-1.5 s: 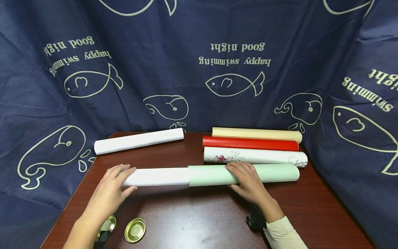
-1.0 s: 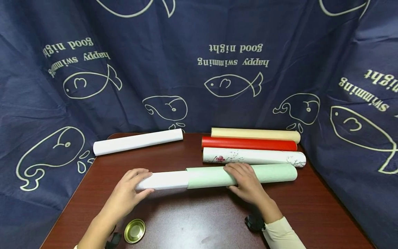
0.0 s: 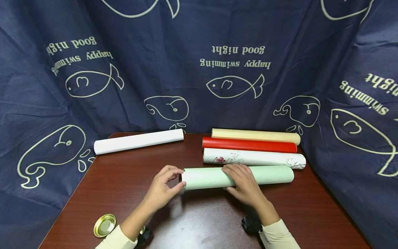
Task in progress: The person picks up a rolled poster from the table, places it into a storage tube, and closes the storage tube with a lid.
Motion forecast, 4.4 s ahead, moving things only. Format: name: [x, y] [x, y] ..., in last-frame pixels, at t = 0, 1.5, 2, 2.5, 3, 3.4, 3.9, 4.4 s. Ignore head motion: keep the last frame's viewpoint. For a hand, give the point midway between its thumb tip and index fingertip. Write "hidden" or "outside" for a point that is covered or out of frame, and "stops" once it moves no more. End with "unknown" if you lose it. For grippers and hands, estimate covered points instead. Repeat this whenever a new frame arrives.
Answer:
mint green storage tube: [239, 176] [238, 177] [237, 177] [237, 177] [237, 178] [237, 179] [241, 179] [260, 175]
round gold lid: hidden [135, 228] [136, 227] [157, 194] [179, 182] [181, 183] [186, 181] [205, 172]
left hand: [188, 179] [147, 228] [145, 229] [166, 194] [183, 183] [186, 183] [189, 181] [178, 181]
right hand: [227, 179] [227, 180] [227, 179] [226, 180] [226, 181] [225, 183] [227, 182] [242, 174]

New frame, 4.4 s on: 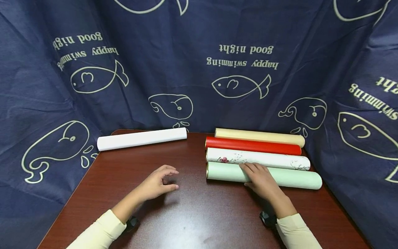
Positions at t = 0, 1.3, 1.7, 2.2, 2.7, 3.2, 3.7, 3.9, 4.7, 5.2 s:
white rolled poster: [142, 139] [142, 139] [144, 138] [146, 145] [144, 147] [141, 148] [139, 151] [140, 149] [148, 156] [150, 166]
cream yellow storage tube: [260, 136] [260, 136] [260, 136] [261, 136] [252, 136] [250, 136] [250, 135] [249, 130] [273, 164] [265, 176]
left hand: [182, 180] [143, 148] [147, 139] [150, 146] [148, 149] [145, 151] [144, 152] [145, 150] [148, 157] [149, 168]
right hand: [246, 175] [263, 163] [257, 141] [249, 134] [238, 134] [236, 134] [234, 133] [233, 129] [254, 160] [249, 173]

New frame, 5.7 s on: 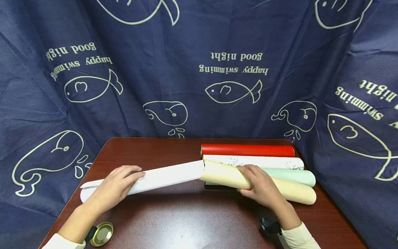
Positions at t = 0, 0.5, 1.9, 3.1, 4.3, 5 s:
white rolled poster: [144, 181] [144, 184] [143, 187] [152, 186] [172, 190] [173, 189]
cream yellow storage tube: [257, 182] [257, 183] [251, 188] [244, 189] stops
left hand: [145, 178] [158, 183] [160, 191] [182, 191] [177, 193] [171, 189]
right hand: [241, 179] [239, 182] [233, 188] [225, 190] stops

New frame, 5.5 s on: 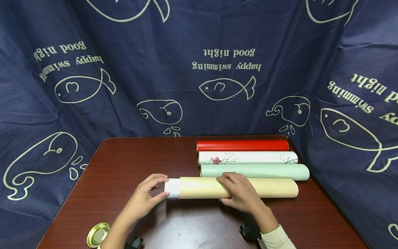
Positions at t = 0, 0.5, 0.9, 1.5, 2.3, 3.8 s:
round gold lid: [98, 234] [98, 234] [98, 234] [98, 234] [98, 234] [152, 195]
left hand: [173, 188] [183, 191] [181, 183] [172, 181] [118, 209] [162, 196]

